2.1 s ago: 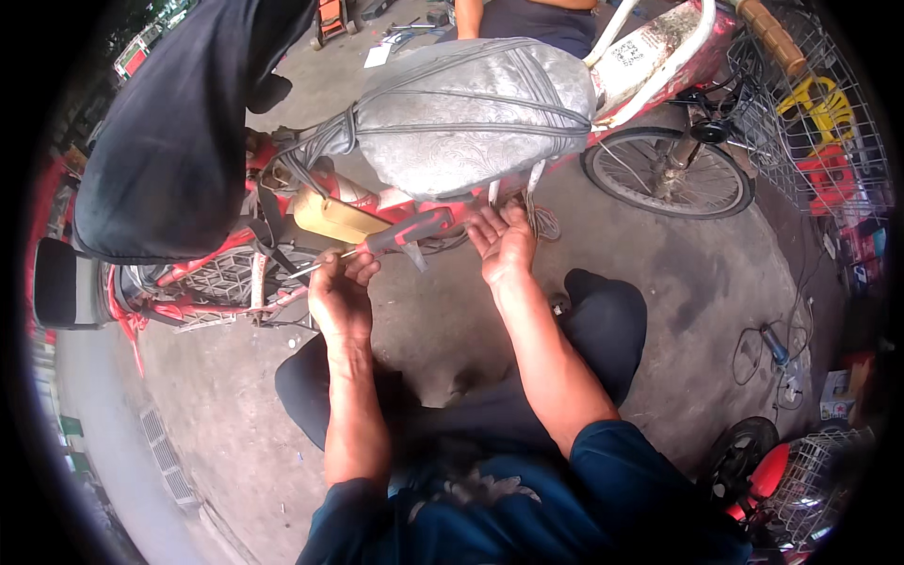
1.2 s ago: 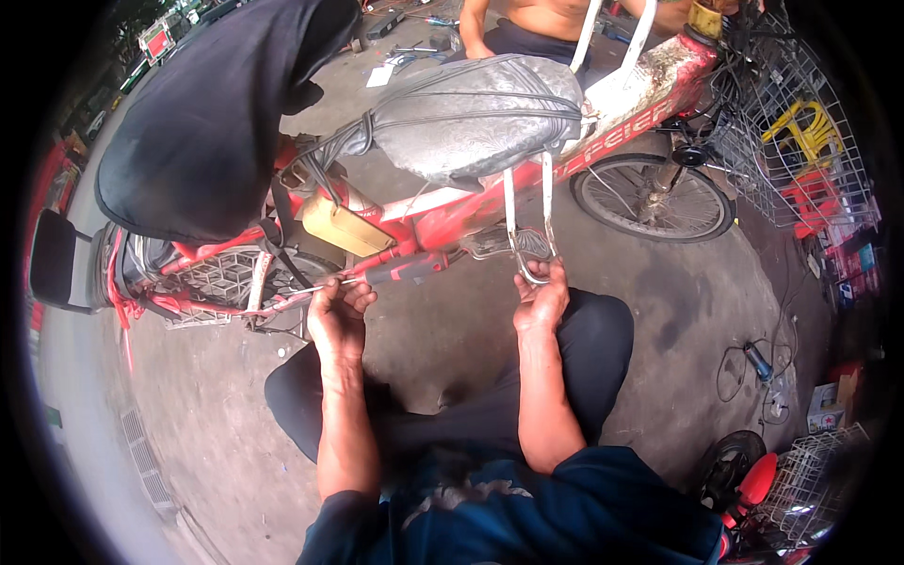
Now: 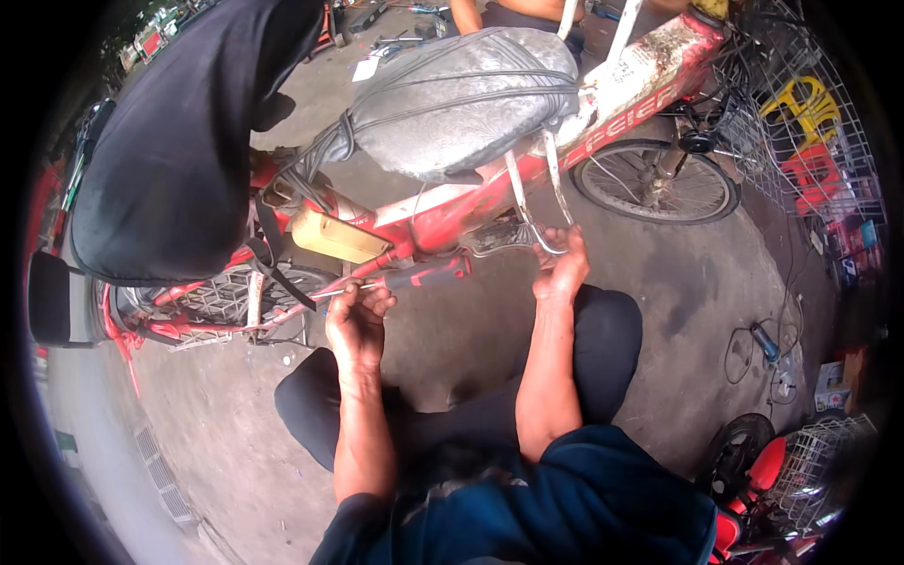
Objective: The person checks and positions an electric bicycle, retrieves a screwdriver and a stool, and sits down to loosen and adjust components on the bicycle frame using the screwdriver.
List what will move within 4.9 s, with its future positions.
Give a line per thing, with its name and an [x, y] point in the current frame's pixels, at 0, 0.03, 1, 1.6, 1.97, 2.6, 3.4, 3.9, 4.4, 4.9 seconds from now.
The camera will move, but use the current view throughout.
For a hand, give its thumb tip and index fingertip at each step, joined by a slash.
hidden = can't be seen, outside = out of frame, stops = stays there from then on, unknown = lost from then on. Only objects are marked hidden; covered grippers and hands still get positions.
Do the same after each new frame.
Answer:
red and black screwdriver: [407, 277] [406, 282] [434, 214] [417, 199] [416, 196] [410, 191] [401, 190] [418, 189] [428, 190] [418, 191]
red electric bicycle: [431, 223] [430, 226] [417, 232] [434, 227] [401, 237] stops
left hand: [352, 290]/[362, 283] [352, 292]/[361, 284] [383, 219]/[391, 215] [379, 211]/[386, 206] [374, 210]/[379, 204] [376, 206]/[383, 199] [385, 253]/[392, 256] [394, 282]/[398, 277] [397, 293]/[394, 279] [411, 289]/[408, 278]
right hand: [581, 230]/[564, 231] [581, 232]/[565, 233] [567, 228]/[554, 230] [575, 229]/[558, 229] [488, 209]/[488, 208] [486, 149]/[472, 138] [457, 158]/[462, 146] [475, 157]/[474, 147] [490, 168]/[489, 151] [485, 166]/[476, 146]

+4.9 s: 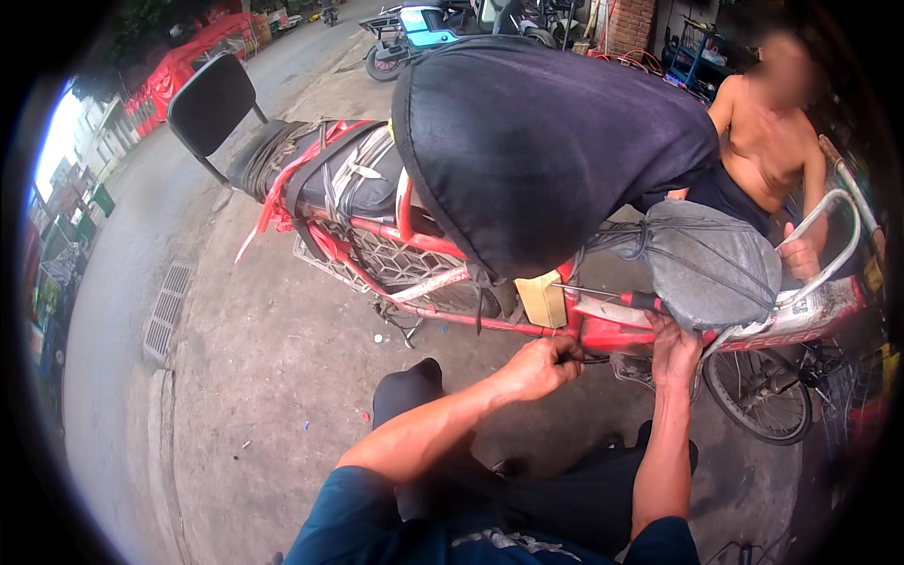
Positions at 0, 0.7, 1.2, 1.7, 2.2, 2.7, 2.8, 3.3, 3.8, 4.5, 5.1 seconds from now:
left hand: [580, 370]/[578, 359] [577, 365]/[577, 362] [591, 355]/[592, 355] [599, 289]/[608, 302] [602, 281]/[608, 289] [611, 287]/[618, 295] [610, 287]/[616, 296] [604, 278]/[613, 288] [601, 277]/[611, 287] [592, 277]/[604, 289] [585, 275]/[599, 288]
right hand: [685, 314]/[685, 293] [691, 305]/[682, 285] [687, 304]/[691, 288] [681, 294]/[685, 283] [694, 296]/[688, 288] [699, 297]/[685, 282] [690, 299]/[681, 289] [693, 306]/[689, 293] stops

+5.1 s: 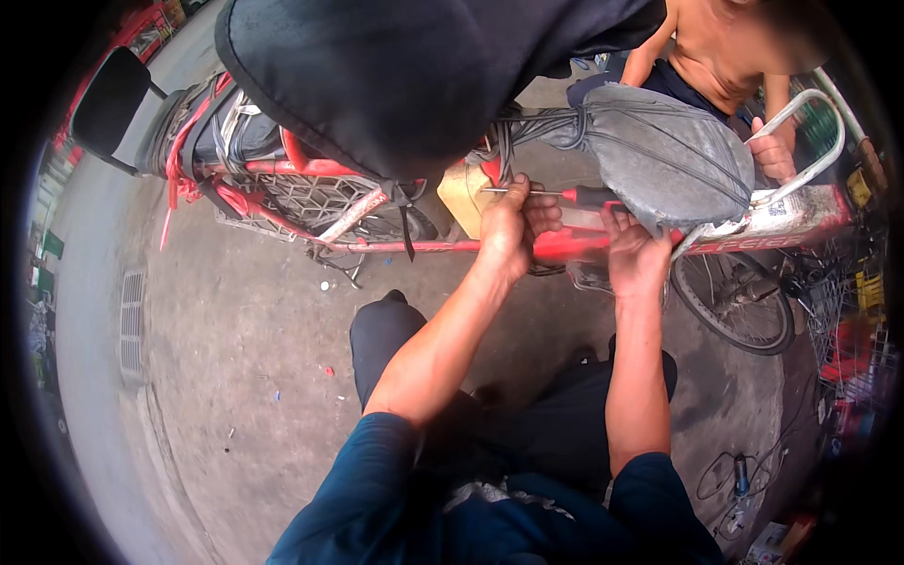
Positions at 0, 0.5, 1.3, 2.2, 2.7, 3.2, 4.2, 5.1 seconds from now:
left hand: [518, 178]/[537, 191] [535, 185]/[549, 197] [537, 186]/[548, 194] [494, 213]/[499, 216] [482, 218]/[462, 185] [479, 217]/[467, 186] [467, 198]/[444, 198] [475, 206]/[448, 190]
right hand: [652, 209]/[645, 192] [654, 207]/[642, 190] [651, 207]/[647, 190] [644, 208]/[638, 194] [656, 203]/[646, 193] [648, 206]/[638, 200] [658, 198]/[640, 188] [667, 199]/[647, 187]

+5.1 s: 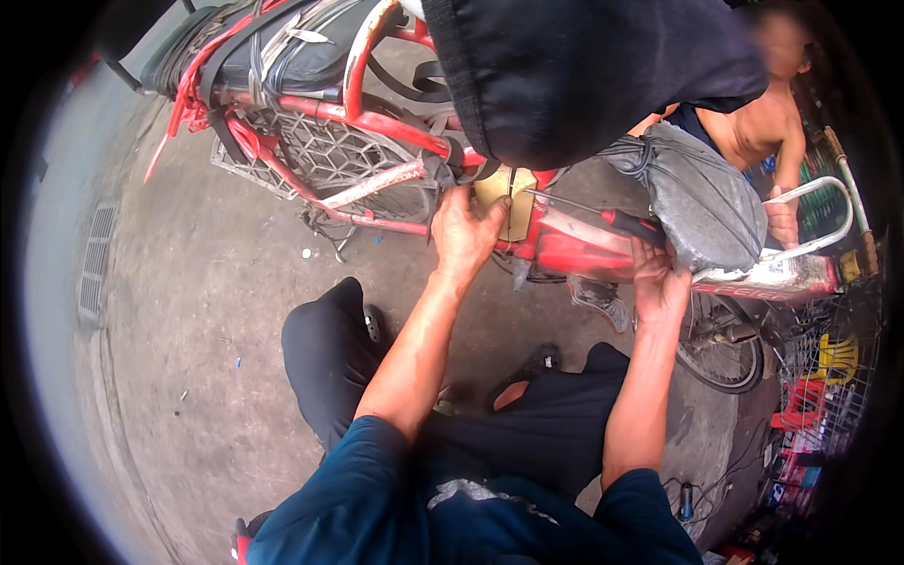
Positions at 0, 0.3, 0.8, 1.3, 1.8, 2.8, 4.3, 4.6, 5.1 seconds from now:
red and black screwdriver: [609, 216] [611, 215] [607, 214] [607, 220] [607, 216] [607, 224] [599, 279] [572, 270] [579, 262]
left hand: [508, 202]/[482, 179] [505, 200]/[478, 185] [506, 203]/[477, 177] [509, 203]/[478, 175] [504, 195]/[478, 181] [507, 202]/[477, 175] [483, 255]/[480, 247] [526, 253]/[536, 258] [533, 242]/[541, 246]
right hand: [686, 237]/[669, 223] [675, 234]/[660, 223] [665, 235]/[659, 225] [665, 240]/[659, 230] [681, 240]/[666, 223] [678, 246]/[661, 231] [652, 307]/[648, 297] [626, 288]/[624, 285] [634, 277]/[632, 276]

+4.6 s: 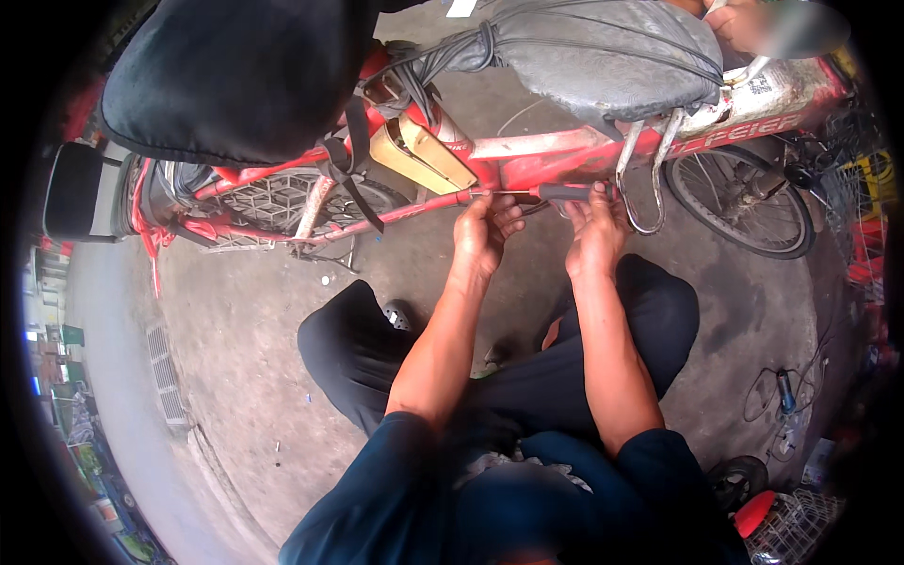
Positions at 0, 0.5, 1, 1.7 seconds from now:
red and black screwdriver: [540, 191] [542, 179] [537, 167] [544, 174]
left hand: [489, 194]/[503, 194] [493, 180]/[504, 180] stops
right hand: [601, 184]/[604, 182] [601, 169]/[604, 168] [584, 147]/[598, 155] [595, 163]/[599, 166]

